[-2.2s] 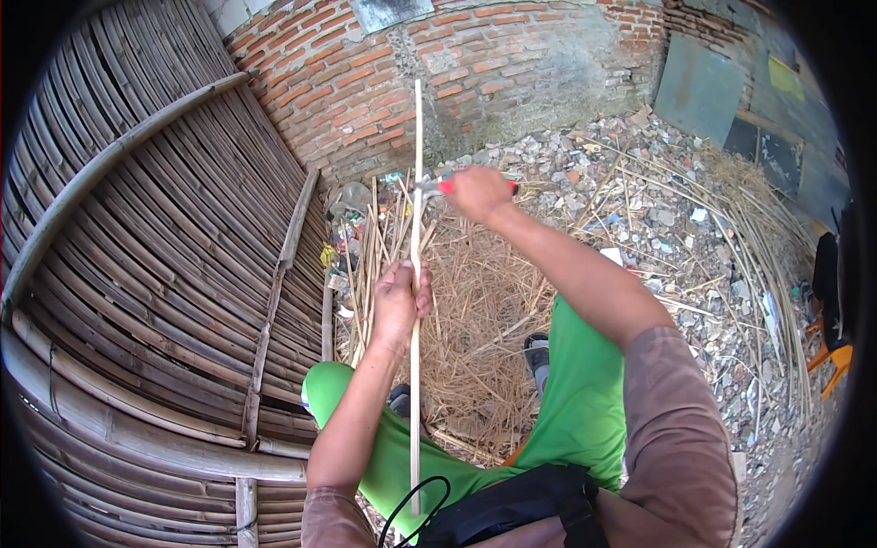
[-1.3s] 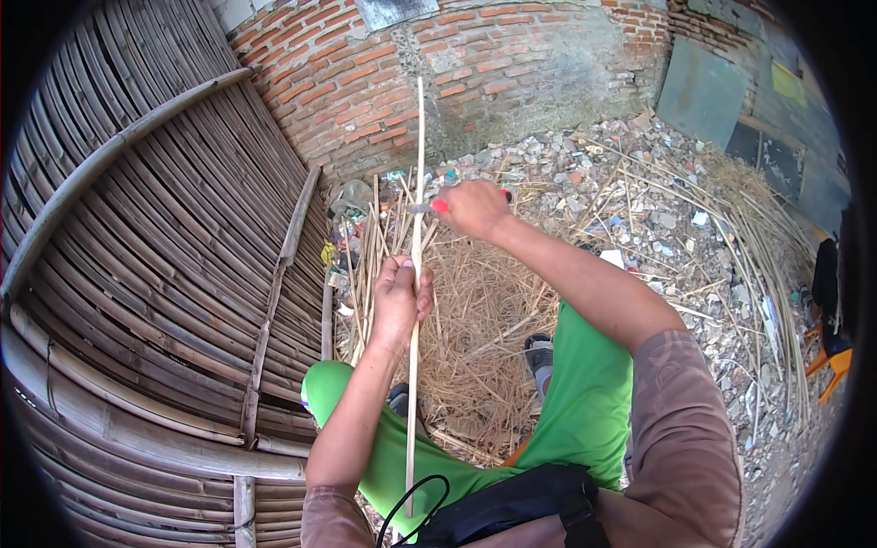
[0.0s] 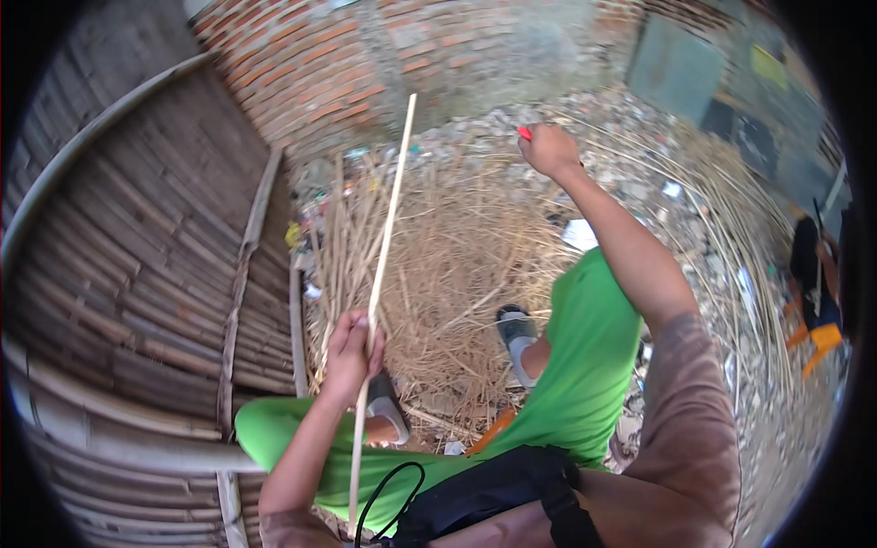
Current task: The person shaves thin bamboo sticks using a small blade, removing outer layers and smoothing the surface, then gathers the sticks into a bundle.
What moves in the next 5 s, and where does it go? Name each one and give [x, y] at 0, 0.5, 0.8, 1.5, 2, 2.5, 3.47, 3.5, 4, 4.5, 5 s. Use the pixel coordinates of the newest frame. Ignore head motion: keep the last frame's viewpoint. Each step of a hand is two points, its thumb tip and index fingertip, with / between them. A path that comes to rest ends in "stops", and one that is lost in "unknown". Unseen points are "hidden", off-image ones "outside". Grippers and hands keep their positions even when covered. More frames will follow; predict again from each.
red-handled knife: [528, 133] [382, 208] [377, 231] [383, 218] [378, 234] [378, 216] [383, 234] [380, 233] [386, 207] [486, 136] [540, 138]
thin bamboo stick: [375, 301] [363, 254] [356, 259] [357, 256] [357, 260] [351, 257] [362, 265] [361, 263] [359, 269] [397, 293] [368, 314]
left hand: [364, 320]/[372, 322] [355, 254]/[360, 258] [350, 251]/[352, 256] [351, 252]/[354, 256] [352, 251]/[353, 256] [346, 248]/[351, 252] [356, 256]/[359, 260] [356, 257]/[359, 261] [354, 260]/[355, 264] [386, 305]/[392, 307] [360, 313]/[363, 310]
right hand: [522, 140]/[530, 142] [383, 216]/[394, 211] [381, 238]/[390, 231] [386, 223]/[395, 219] [386, 240]/[393, 236] [382, 223]/[391, 218] [387, 234]/[396, 228] [389, 235]/[397, 229] [395, 207]/[402, 205] [491, 141]/[496, 143] [528, 152]/[541, 147]

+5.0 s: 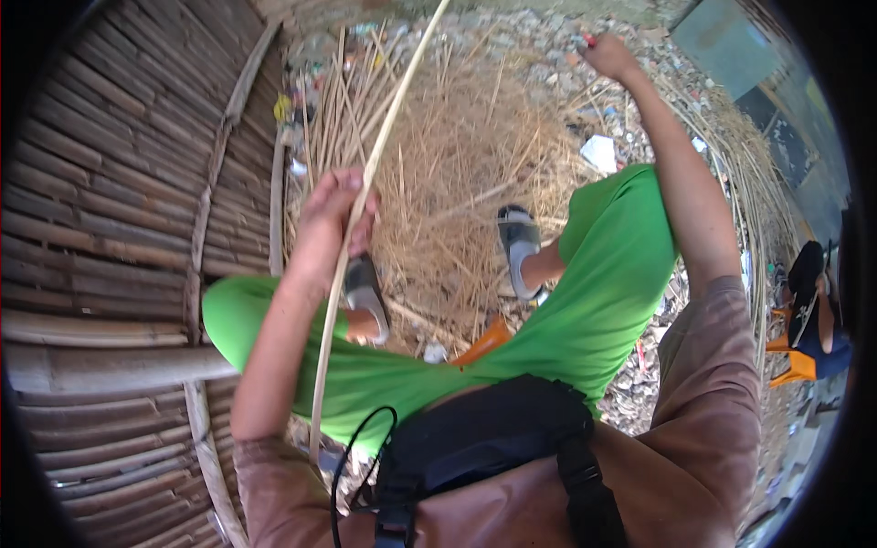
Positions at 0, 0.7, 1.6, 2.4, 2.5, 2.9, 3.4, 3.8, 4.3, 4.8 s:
red-handled knife: [591, 40] [571, 49] [544, 68] [437, 29] [418, 15] [430, 8] [463, 15] [447, 19] [619, 48] [658, 93]
thin bamboo stick: [366, 185] [367, 182] [260, 133] [323, 9] [348, 18] [408, 6] [405, 52] [411, 56] [401, 133] [286, 104]
left hand: [355, 183]/[360, 180] [364, 174]/[366, 169] [271, 104]/[277, 100] [321, 50]/[332, 51] [340, 48]/[351, 50] [400, 23]/[414, 31] [406, 49]/[415, 48] [409, 62]/[423, 59] [372, 163]/[384, 158] [266, 116]/[244, 108]
right hand: [574, 49]/[588, 50] [551, 58]/[564, 65] [535, 82]/[548, 87] [433, 44]/[441, 44] [422, 28]/[431, 32] [434, 14]/[441, 18] [466, 20]/[476, 23] [461, 29]/[469, 33] [614, 51]/[619, 57] [639, 91]/[649, 105]

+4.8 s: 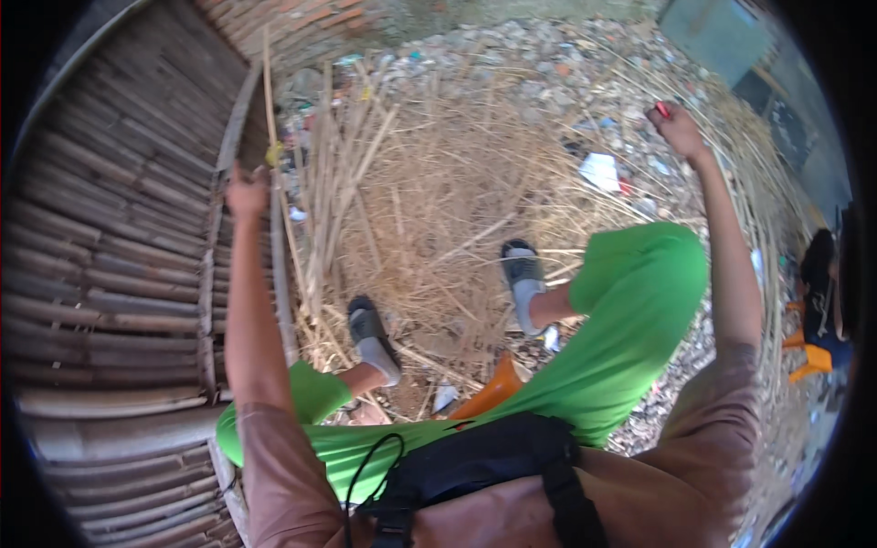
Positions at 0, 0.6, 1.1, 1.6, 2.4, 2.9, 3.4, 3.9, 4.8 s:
red-handled knife: [663, 111] [662, 325] [653, 223] [668, 228] [705, 393] [693, 408] [785, 378] [811, 340] [674, 314]
thin bamboo stick: hidden hidden hidden hidden hidden hidden hidden [821, 357] [683, 320]
left hand: [257, 173]/[234, 165] [214, 285]/[216, 277] [206, 363]/[206, 357] [216, 369]/[217, 367] [212, 369]/[213, 365] [211, 356]/[213, 351] [215, 348]/[215, 340] [218, 354]/[221, 348] [219, 347]/[222, 338]
right hand: [644, 112]/[654, 125] [655, 322]/[658, 329] [650, 228]/[653, 221] [663, 227]/[667, 227] [702, 385]/[701, 393] [695, 404]/[695, 406] [786, 375]/[785, 384] [814, 341]/[815, 347] [665, 313]/[666, 319]

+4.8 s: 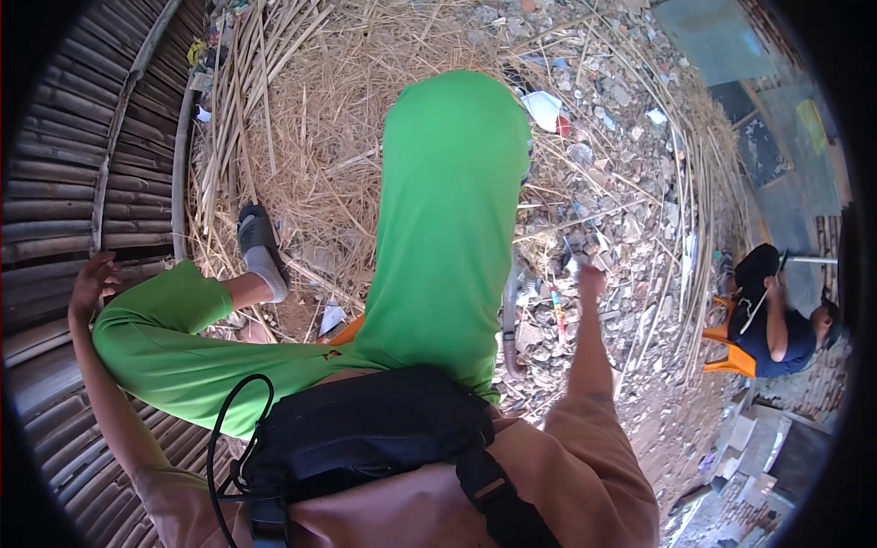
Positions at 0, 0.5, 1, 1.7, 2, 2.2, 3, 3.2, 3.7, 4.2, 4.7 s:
red-handled knife: [584, 266] [564, 237] outside outside outside outside outside outside [297, 26] outside outside
thin bamboo stick: [592, 274] [567, 237] outside outside outside outside [192, 64] [215, 57] [203, 82] outside [378, 1]
left hand: [104, 270]/[108, 260] [122, 218]/[127, 206] outside [208, 57]/[227, 43] [193, 68]/[216, 52] [204, 97]/[228, 83] [185, 129]/[207, 104] [198, 105]/[230, 82] [138, 116]/[191, 95] [254, 119]/[249, 71] [256, 145]/[282, 147]
right hand: [574, 263]/[574, 269] [562, 233]/[567, 239] outside outside outside outside outside outside [296, 34]/[269, 25] outside outside

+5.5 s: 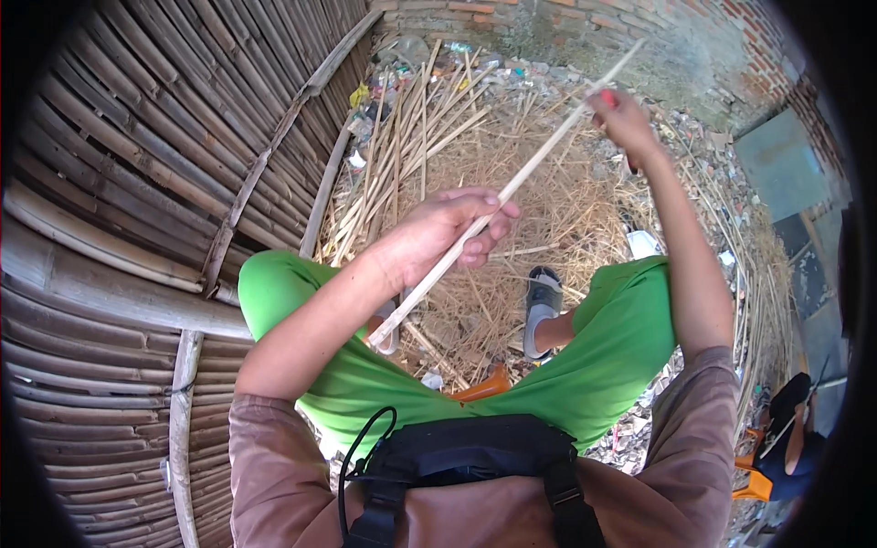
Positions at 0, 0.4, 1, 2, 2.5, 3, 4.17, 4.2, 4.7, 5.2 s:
red-handled knife: [610, 101] [489, 184] [488, 193] [572, 116] [515, 162] [512, 169] [606, 111] [599, 109] [547, 148] [515, 164]
thin bamboo stick: [518, 181] [476, 163] [480, 161] [522, 174] [500, 173] [491, 172] [548, 173] [533, 172] [473, 192] [474, 203]
left hand: [496, 203]/[513, 212] [458, 207]/[471, 214] [454, 209]/[472, 221] [470, 238]/[482, 258] [460, 227]/[471, 245] [458, 220]/[470, 238] [485, 233]/[499, 254] [491, 221]/[505, 240] [474, 178]/[480, 191] [474, 199]/[477, 214]
right hand: [586, 94]/[592, 105] [480, 185]/[498, 186] [484, 193]/[506, 197] [561, 118]/[575, 131] [515, 162]/[533, 169] [507, 172]/[529, 176] [589, 102]/[590, 116] [582, 103]/[583, 118] [538, 143]/[548, 160] [510, 168]/[530, 168]

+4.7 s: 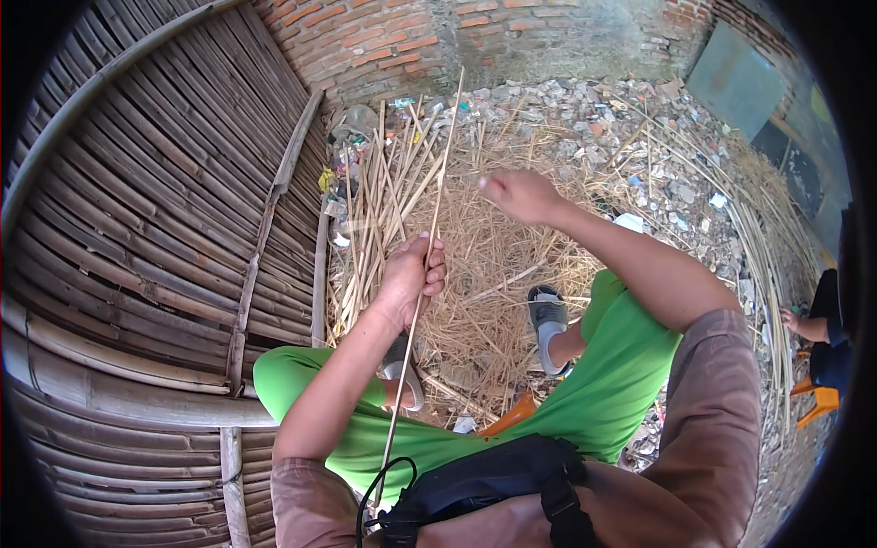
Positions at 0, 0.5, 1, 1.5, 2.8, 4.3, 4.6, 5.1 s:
red-handled knife: [486, 182] [461, 209] [474, 210] [464, 226] [455, 199] [460, 249] [452, 268] [476, 206]
thin bamboo stick: [429, 249] [432, 259] [435, 276] [440, 280] [432, 261] [432, 274] [431, 279] [440, 281]
left hand: [425, 237]/[434, 247] [431, 255]/[438, 269] [434, 259]/[441, 272] [439, 272]/[445, 288] [424, 251]/[446, 263] [427, 286]/[445, 279] [426, 284]/[441, 280] [432, 295]/[450, 292]
right hand: [476, 181]/[493, 192] [457, 215]/[478, 206] [466, 223]/[489, 219] [459, 234]/[459, 220] [447, 204]/[466, 224] [452, 258]/[475, 247] [444, 276]/[466, 263] [464, 215]/[489, 212]

